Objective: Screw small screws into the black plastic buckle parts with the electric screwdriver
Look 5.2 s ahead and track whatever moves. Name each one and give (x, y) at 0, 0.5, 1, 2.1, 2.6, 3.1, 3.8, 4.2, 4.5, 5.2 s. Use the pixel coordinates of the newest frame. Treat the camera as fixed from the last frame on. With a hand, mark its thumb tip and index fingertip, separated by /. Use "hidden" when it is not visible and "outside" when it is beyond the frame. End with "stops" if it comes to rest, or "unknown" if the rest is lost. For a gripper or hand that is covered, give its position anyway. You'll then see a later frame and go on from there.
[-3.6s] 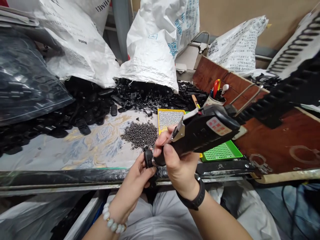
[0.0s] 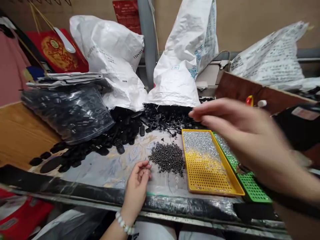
black buckle frame with round knobs: hidden hidden (143, 169) (133, 191) (146, 185) (150, 186) (136, 181) (133, 181) (136, 180) (140, 181)
left hand: (150, 168)/(149, 164) (150, 170)/(149, 165) (146, 180)/(144, 162) (130, 189)/(137, 181) (147, 188)/(149, 181) (151, 188)/(152, 185) (137, 182)/(137, 180) (134, 181)/(134, 179) (136, 181)/(136, 179) (139, 185)/(138, 179)

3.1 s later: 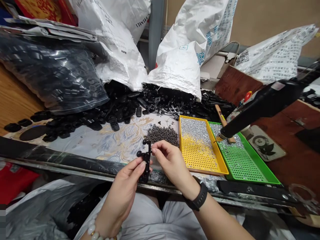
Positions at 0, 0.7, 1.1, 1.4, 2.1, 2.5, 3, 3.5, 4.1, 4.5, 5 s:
black buckle frame with round knobs: (146, 160) (131, 154) (128, 154) (131, 154) (135, 155) (135, 155) (134, 153) (142, 158) (154, 157) (163, 155) (160, 159)
black oval buckle cover: hidden hidden hidden hidden hidden hidden hidden hidden hidden (115, 140) (126, 138)
left hand: (147, 161)/(147, 160) (133, 154)/(132, 154) (130, 154)/(129, 153) (132, 155)/(131, 153) (135, 157)/(133, 154) (136, 158)/(134, 153) (137, 156)/(136, 152) (138, 154)/(137, 161) (121, 126)/(115, 123) (101, 141)/(107, 136) (131, 135)/(129, 129)
right hand: (154, 149)/(152, 151) (160, 148)/(155, 150) (160, 147)/(154, 150) (155, 149)/(156, 149) (146, 156)/(142, 157) (145, 159)/(140, 163) (145, 160)/(140, 163) (142, 157)/(144, 160) (155, 149)/(153, 151) (162, 150)/(158, 147) (159, 154)/(158, 154)

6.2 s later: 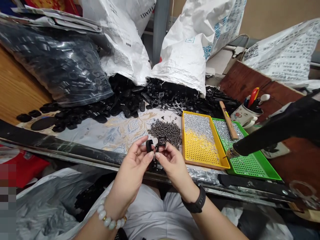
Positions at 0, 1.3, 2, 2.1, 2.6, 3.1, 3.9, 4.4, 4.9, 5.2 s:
black buckle frame with round knobs: (160, 150) (161, 152) (158, 153) (157, 153) (160, 152) (152, 150) stops
black oval buckle cover: (150, 147) (155, 152) (153, 149) (152, 150) (156, 151) (149, 149) (149, 148) (149, 149) stops
left hand: (154, 149)/(148, 138) (160, 154)/(158, 147) (154, 149)/(154, 141) (157, 151)/(154, 139) (159, 157)/(150, 137) (157, 144)/(155, 143) (160, 145)/(154, 142) (161, 146)/(153, 143) (161, 147)/(153, 142) (156, 148)/(153, 143)
right hand: (155, 153)/(158, 151) (159, 152)/(160, 152) (155, 152)/(161, 154) (155, 153)/(160, 154) (157, 153)/(162, 155) (196, 105)/(193, 107) (193, 109)/(195, 108) (196, 111)/(197, 108) (196, 103)/(197, 101) (199, 104)/(195, 101)

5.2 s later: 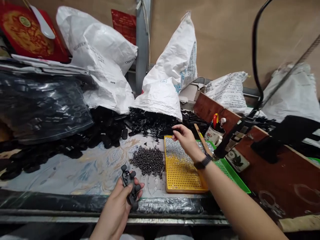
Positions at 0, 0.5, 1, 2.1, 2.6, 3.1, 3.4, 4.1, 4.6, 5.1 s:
black electric screwdriver: (231, 138) (231, 138) (231, 138) (231, 138) (231, 138) (231, 138) (231, 138) (204, 143) (196, 144) (197, 147)
black buckle frame with round knobs: (130, 187) (133, 193) (141, 216) (141, 193) (133, 182) (133, 186) (135, 183) (160, 200) (159, 199) (160, 201)
black oval buckle cover: (127, 186) (131, 195) hidden (136, 198) hidden hidden hidden hidden hidden hidden
long black buckle cover: (174, 129) (141, 177) (144, 200) (139, 188) (133, 187) (135, 191) (134, 189) (157, 199) stops
left hand: (136, 181)/(133, 175) (126, 177)/(137, 171) (150, 203)/(154, 199) (141, 194)/(132, 171) (126, 179)/(128, 174) (126, 182)/(127, 177) (138, 190)/(130, 179) (164, 191)/(160, 185) (162, 190)/(159, 187) (164, 192)/(160, 190)
right hand: (174, 130)/(171, 128) (158, 179)/(148, 177) (153, 186)/(139, 196) (146, 189)/(141, 185) (150, 196)/(146, 186) (144, 200)/(144, 195) (152, 197)/(150, 192) (192, 142)/(191, 142) (186, 143)/(186, 142) (183, 151)/(179, 148)

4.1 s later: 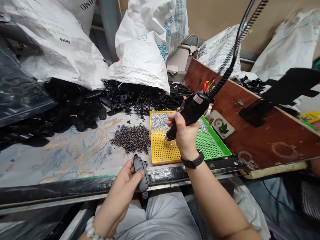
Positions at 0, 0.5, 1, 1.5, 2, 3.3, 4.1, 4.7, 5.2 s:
black electric screwdriver: (190, 113) (180, 115) (172, 117) (164, 123) (163, 127) (200, 115) (147, 132) (170, 120) (185, 123)
black buckle frame with round knobs: (143, 175) (142, 174) (142, 177) (141, 176) (143, 177) (140, 168) (137, 171) (138, 168) (139, 167)
left hand: (146, 167)/(144, 162) (144, 167)/(143, 164) (146, 168)/(143, 166) (145, 169)/(141, 166) (149, 170)/(145, 162) (144, 167)/(140, 158) (145, 167)/(142, 154) (143, 166)/(140, 157) (145, 166)/(140, 156)
right hand: (175, 113)/(174, 114) (168, 115)/(169, 114) (155, 122)/(152, 119) (141, 130)/(138, 132) (141, 136)/(141, 129) (189, 114)/(187, 114) (118, 150)/(120, 143) (155, 125)/(149, 126) (170, 125)/(167, 125)

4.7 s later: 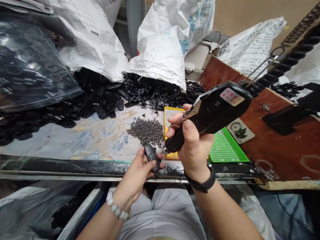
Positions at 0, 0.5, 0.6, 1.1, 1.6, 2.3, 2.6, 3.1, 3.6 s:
black electric screwdriver: (210, 113) (211, 120) (212, 120) (209, 118) (214, 119) (185, 120) (188, 120) (181, 123) (176, 125)
black buckle frame with round knobs: (154, 159) (156, 158) (155, 158) (155, 158) (155, 159) (155, 162) (155, 162) (155, 164) (155, 166)
right hand: (187, 118)/(179, 119) (194, 121)/(189, 121) (195, 121)/(189, 121) (194, 118)/(189, 118) (197, 121)/(191, 122) (157, 132)/(154, 128) (160, 132)/(156, 127) (155, 133)/(151, 130) (150, 137)/(151, 129)

